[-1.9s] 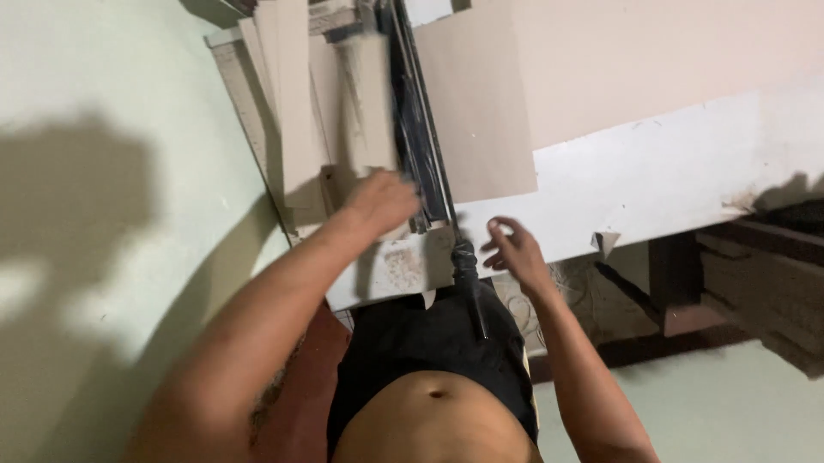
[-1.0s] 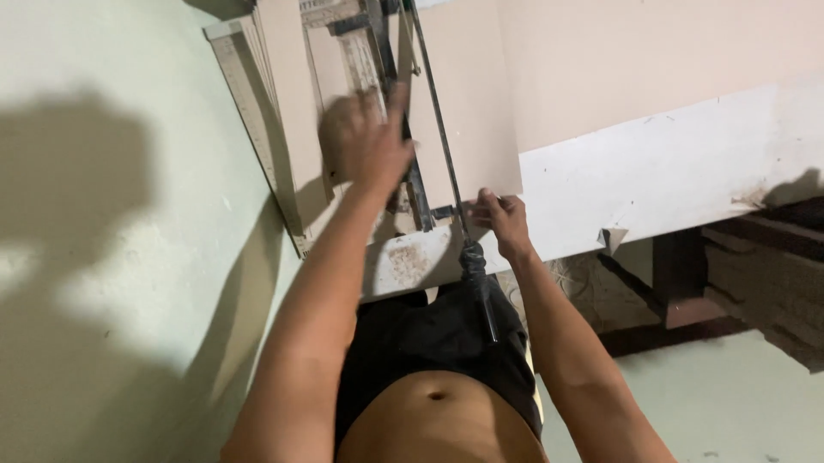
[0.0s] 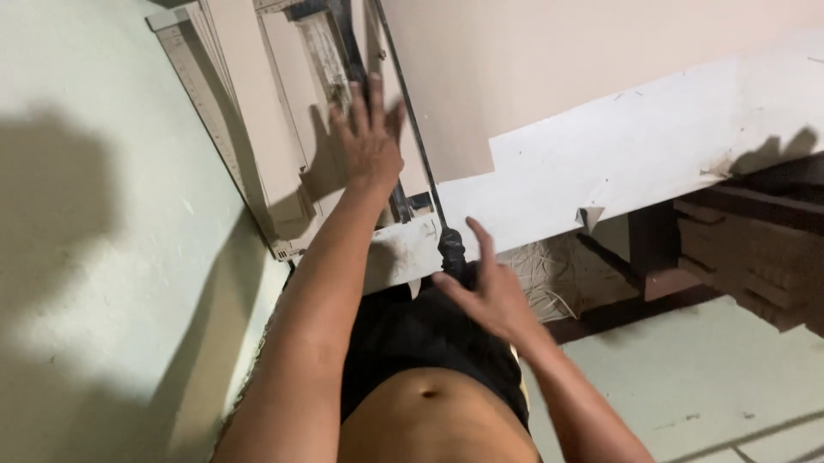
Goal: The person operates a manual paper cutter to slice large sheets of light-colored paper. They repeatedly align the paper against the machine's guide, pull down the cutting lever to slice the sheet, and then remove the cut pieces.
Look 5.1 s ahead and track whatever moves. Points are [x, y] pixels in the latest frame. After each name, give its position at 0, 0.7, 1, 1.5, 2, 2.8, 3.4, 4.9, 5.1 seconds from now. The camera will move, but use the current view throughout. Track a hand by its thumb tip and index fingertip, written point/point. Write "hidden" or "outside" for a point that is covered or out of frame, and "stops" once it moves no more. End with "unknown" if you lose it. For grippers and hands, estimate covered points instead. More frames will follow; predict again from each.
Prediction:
small beige paper sheet: [438, 84] [447, 104] [413, 100] [412, 98] [431, 92] [423, 81] [393, 101] [430, 114] [430, 114]
beige paper strip: hidden hidden hidden hidden hidden [246, 94] [255, 110] [255, 110] hidden
beige paper strip: hidden hidden hidden hidden hidden hidden hidden [349, 113] [263, 104]
left hand: [391, 159]/[396, 93] [325, 184]/[334, 173] [394, 166]/[386, 118] [406, 169]/[382, 89] [404, 164]/[389, 95] [312, 184]/[324, 177] [404, 173]/[393, 127] [407, 212]/[401, 222] [342, 207]/[338, 220]
right hand: [437, 270]/[464, 216] [498, 185]/[505, 156] [469, 180]/[474, 148] [461, 208]/[475, 174] [436, 260]/[450, 218] [448, 161]/[470, 146] [447, 160]/[444, 131] [462, 308]/[470, 252] [476, 304]/[481, 254]

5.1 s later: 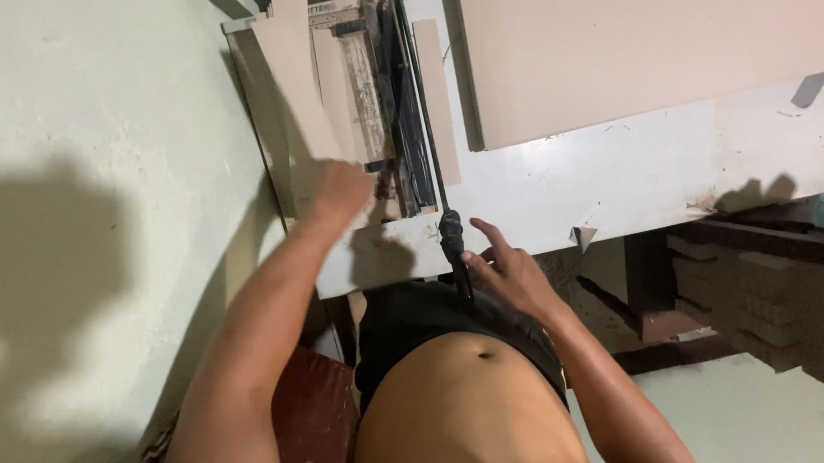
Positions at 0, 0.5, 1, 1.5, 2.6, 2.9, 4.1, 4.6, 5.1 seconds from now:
paper cutter lever with black handle: [440, 186] [440, 186] [440, 186] [440, 186] [443, 163] [436, 185] [444, 182] [445, 175] [445, 175]
small beige paper sheet: [436, 103] [436, 103] [442, 71] [412, 82] [405, 84] [408, 95] [297, 89] [303, 86] [308, 78]
beige paper strip: [303, 96] [295, 91] [301, 78] [300, 82] [300, 82] [300, 82] hidden hidden hidden
left hand: [356, 191]/[350, 203] [347, 151]/[271, 125] [332, 160]/[284, 123] [396, 155]/[382, 113] [416, 161]/[401, 105] [414, 161]/[402, 103] [318, 159]/[320, 164] [336, 153]/[280, 102] [369, 196]/[358, 144]
right hand: [464, 259]/[472, 223] [501, 228]/[510, 214] [451, 162]/[464, 147] [436, 166]/[435, 160] [434, 244]/[464, 194] [445, 245]/[455, 203] [451, 260]/[464, 211] [491, 233]/[503, 213] [484, 214]/[525, 172]

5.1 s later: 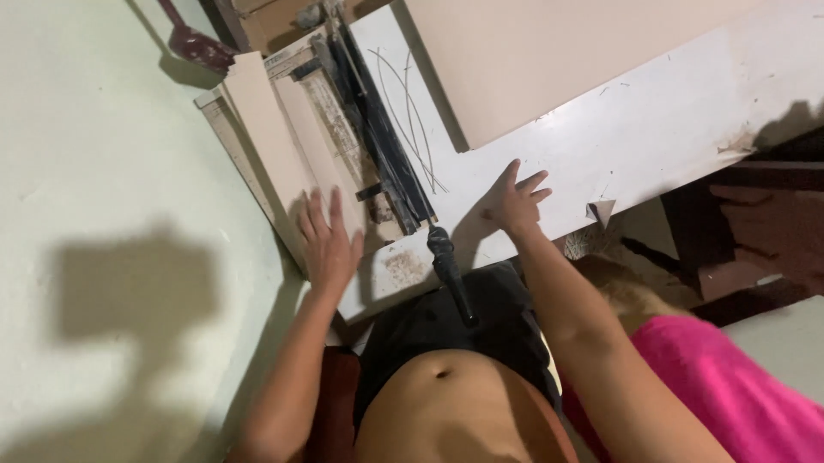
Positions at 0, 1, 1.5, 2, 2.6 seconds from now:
left hand: [359, 232]/[333, 188] [401, 229]/[398, 209] [355, 273]/[347, 270] [352, 272]/[338, 270] [446, 148]/[440, 123]
right hand: [484, 217]/[517, 165] [491, 212]/[518, 157] [436, 213]/[421, 183] [465, 201]/[460, 180] [507, 137]/[542, 126]

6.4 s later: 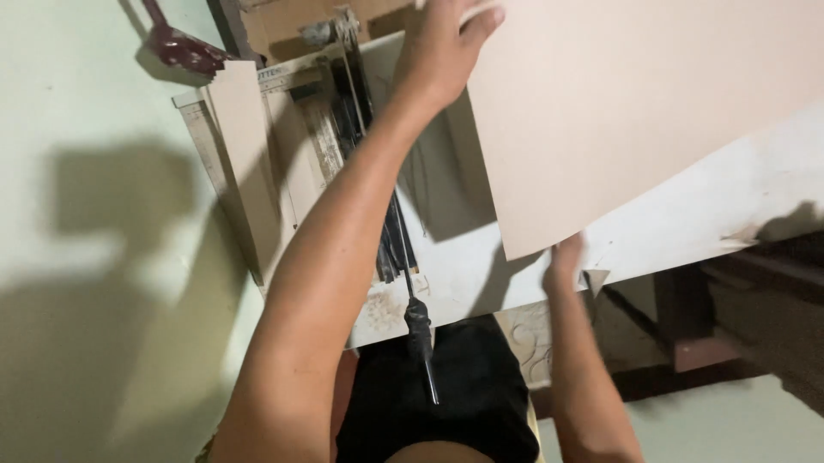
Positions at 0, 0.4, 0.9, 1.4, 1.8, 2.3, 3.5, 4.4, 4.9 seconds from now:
paper cutter lever with black handle: [407, 264] [407, 264] [407, 264] [407, 264] [407, 264] [407, 264] [407, 264] [407, 264] [392, 281]
large beige paper sheet: [631, 96] [647, 121] [615, 137] [586, 172] [550, 144] [547, 157] [579, 146] [554, 166] [563, 147]
beige paper strip: hidden hidden hidden hidden hidden hidden [248, 164] [247, 182] [247, 182]
left hand: [498, 18]/outside [456, 100]/[421, 46] [354, 356]/[346, 335] [347, 352]/[343, 330] [371, 256]/[357, 214] [373, 242]/[363, 174] [282, 263]/[289, 267] [381, 248]/[365, 178] [374, 207]/[346, 174]
right hand: [583, 222]/[567, 203] [611, 229]/[600, 229] [526, 271]/[534, 276] [452, 278]/[449, 292] [448, 244]/[446, 257] [429, 265]/[432, 276] [504, 239]/[516, 240] [408, 319]/[434, 274] [394, 370]/[428, 306]

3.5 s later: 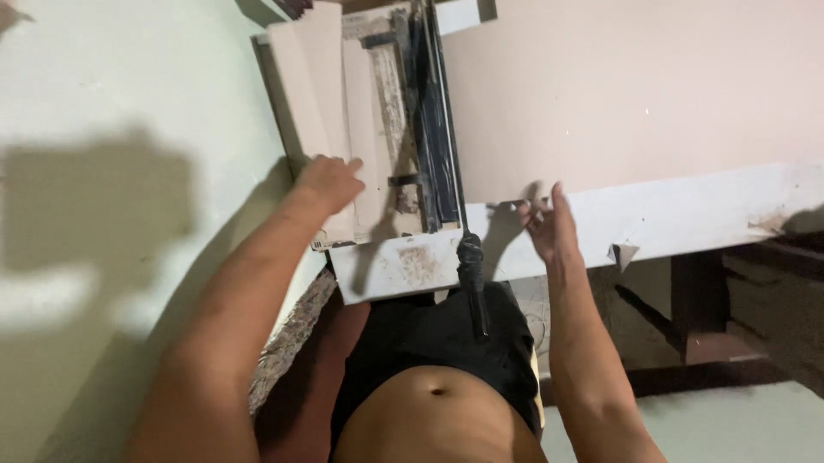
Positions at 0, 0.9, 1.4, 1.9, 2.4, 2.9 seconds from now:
large beige paper sheet: [637, 100] [613, 117] [631, 90] [631, 90] [643, 83] [628, 95]
left hand: [342, 191]/[347, 197] [433, 189]/[429, 118] [437, 144]/[411, 113] [361, 196]/[363, 204] [321, 170]/[284, 142] [445, 181]/[438, 117]
right hand: [554, 186]/[560, 195] [473, 235]/[494, 203] [455, 282]/[487, 232] [521, 214]/[528, 208] [567, 176]/[570, 191] [532, 186]/[527, 192]

